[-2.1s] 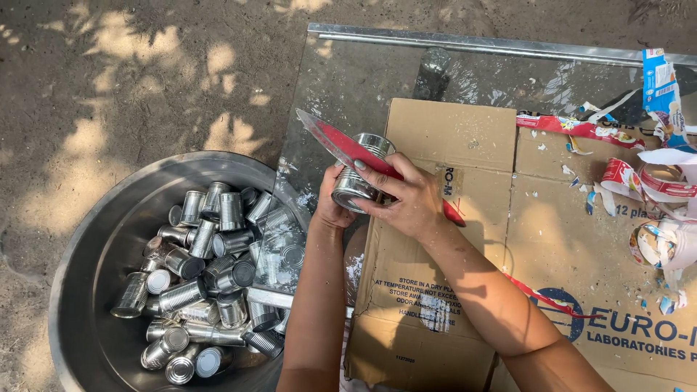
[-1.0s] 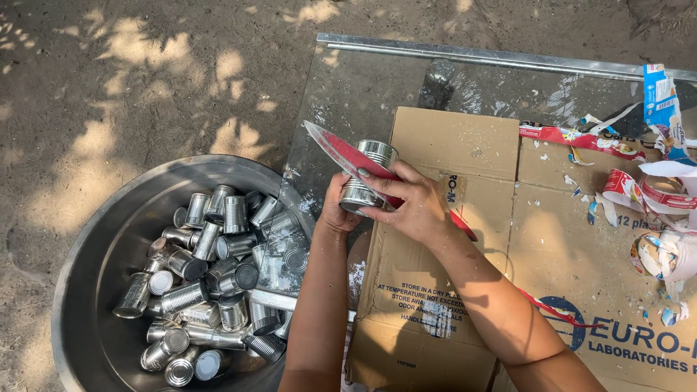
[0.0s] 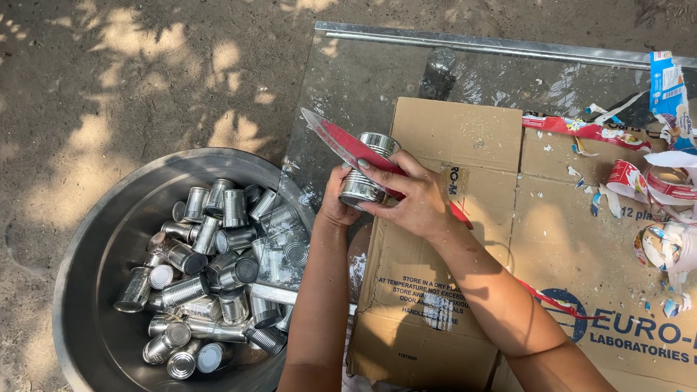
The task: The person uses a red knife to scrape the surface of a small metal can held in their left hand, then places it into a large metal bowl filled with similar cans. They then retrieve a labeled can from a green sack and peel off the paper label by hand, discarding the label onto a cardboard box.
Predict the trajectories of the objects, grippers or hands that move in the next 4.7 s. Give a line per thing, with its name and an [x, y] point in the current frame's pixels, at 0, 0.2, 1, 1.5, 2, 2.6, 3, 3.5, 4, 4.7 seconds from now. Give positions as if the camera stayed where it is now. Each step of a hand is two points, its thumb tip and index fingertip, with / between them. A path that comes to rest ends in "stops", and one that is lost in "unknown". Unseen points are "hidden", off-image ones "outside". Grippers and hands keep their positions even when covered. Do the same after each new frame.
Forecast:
red knife: [379, 164] [381, 173] [382, 175] [383, 174] [383, 180] [389, 160] [386, 155] [379, 167] stops
left hand: [345, 165]/[365, 165] [347, 162]/[370, 162] [344, 171]/[363, 171] [336, 191]/[355, 190] [342, 172]/[363, 172] [338, 159]/[363, 163] [337, 158]/[365, 158] [337, 163]/[359, 161] stops
right hand: [362, 203]/[362, 168] [366, 202]/[361, 177] [364, 202]/[360, 178] [367, 204]/[363, 178] [367, 206]/[360, 186] [366, 213]/[368, 161] [365, 209]/[367, 156] [362, 205]/[357, 170] stops

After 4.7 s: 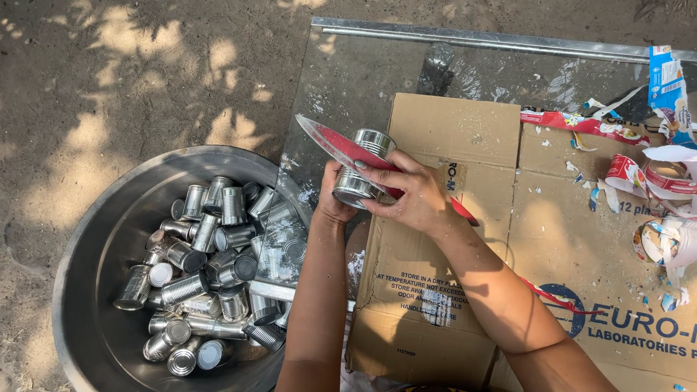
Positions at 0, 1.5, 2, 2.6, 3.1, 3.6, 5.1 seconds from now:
red knife: [380, 167] [397, 142] [440, 167] stops
bare silver ribbed can: [363, 170] [356, 162] [349, 165] [341, 163] [344, 166] [367, 178] [363, 175]
left hand: [332, 159]/[355, 160] [321, 157]/[360, 150] [340, 172]/[345, 137] [326, 169]/[338, 138] [325, 162]/[345, 143] [356, 165]/[369, 146] [343, 163]/[366, 134]
right hand: [364, 201]/[358, 170] [395, 156]/[387, 142] [377, 159]/[381, 127] [377, 162]/[363, 145] [353, 191]/[364, 152] [393, 154]/[381, 156] [383, 164]/[376, 148]

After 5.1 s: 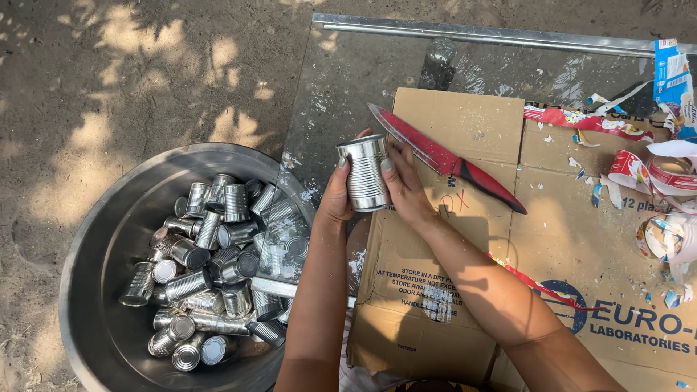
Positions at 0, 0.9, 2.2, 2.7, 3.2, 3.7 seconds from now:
bare silver ribbed can: [365, 173] [364, 163] [365, 155] [343, 176] [241, 347] [208, 353]
left hand: [344, 161]/[367, 132] [344, 158]/[352, 139] [338, 150]/[343, 134] [314, 168]/[328, 170] [228, 364]/[240, 328] [194, 377]/[181, 359]
right hand: [384, 162]/[378, 146] [367, 181]/[376, 151] [394, 148]/[383, 138] [367, 180]/[362, 158] [268, 355]/[260, 315] [245, 381]/[231, 348]

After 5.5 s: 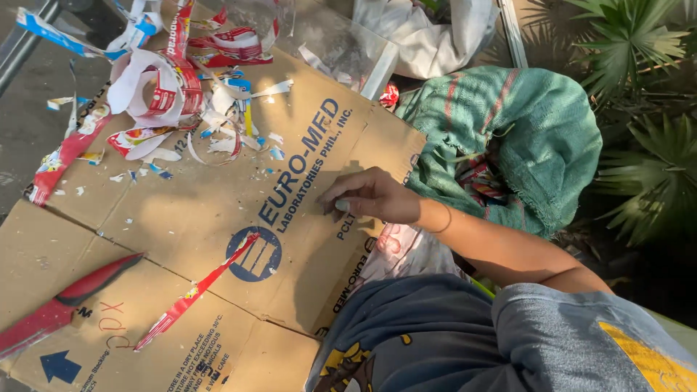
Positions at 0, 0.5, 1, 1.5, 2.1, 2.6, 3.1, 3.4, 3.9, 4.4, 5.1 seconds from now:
can with red paper label: hidden hidden hidden hidden [420, 145] [439, 155] [495, 138] [451, 162] [460, 113] [480, 121] [497, 156]
right hand: [344, 202]/[329, 198] [491, 78]/[476, 80] [435, 142]/[427, 143] [428, 145]/[446, 138] [418, 173]/[436, 133] [433, 155]/[446, 148] [497, 165]/[499, 129] [470, 187]/[470, 146] [480, 130]/[481, 107] [512, 131]/[507, 113] [524, 167]/[527, 155]

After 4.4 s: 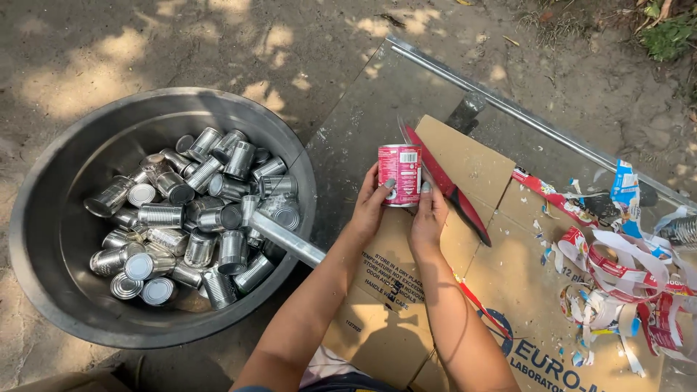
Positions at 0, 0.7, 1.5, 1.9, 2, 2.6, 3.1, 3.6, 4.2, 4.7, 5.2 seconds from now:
can with red paper label: [400, 175] [412, 206] [401, 197] [403, 197] [404, 197] [406, 195] [406, 193] [408, 195] stops
left hand: [392, 183]/[383, 162] [412, 220]/[407, 198] [386, 199]/[389, 184] [390, 198]/[392, 183] [392, 198]/[394, 183] [395, 196]/[395, 187] stops
right hand: [422, 186]/[420, 171] [435, 218]/[436, 207] [423, 223]/[422, 210] [421, 221]/[420, 211] [423, 222]/[421, 213] [433, 219]/[425, 213] [430, 221]/[423, 214] [431, 222]/[428, 216] [442, 223]/[435, 222] [436, 223]/[431, 223] [435, 221]/[432, 221]

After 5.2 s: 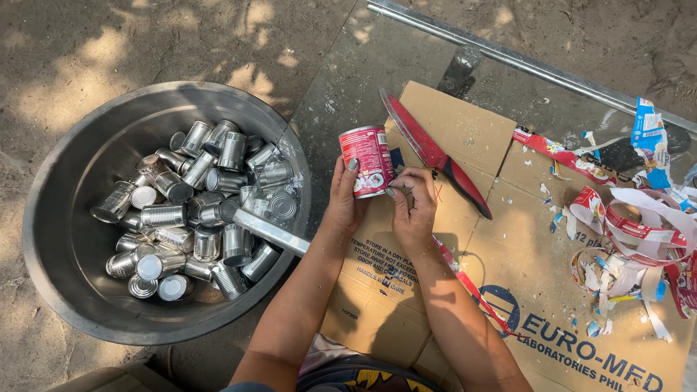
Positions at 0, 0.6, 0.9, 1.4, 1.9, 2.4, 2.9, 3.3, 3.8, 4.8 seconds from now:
left hand: [354, 162]/[357, 151] [355, 162]/[360, 151] [354, 159]/[360, 150] [362, 163]/[361, 149] [356, 161]/[358, 149] [380, 184]/[362, 159] stops
right hand: [393, 185]/[392, 185] [406, 183]/[400, 185] [395, 183]/[396, 182] [401, 186]/[398, 184] [397, 179]/[398, 179] [391, 190]/[391, 188] [386, 188]/[387, 185] [396, 184]/[394, 186] [407, 178]/[404, 182] [410, 179]/[409, 182]

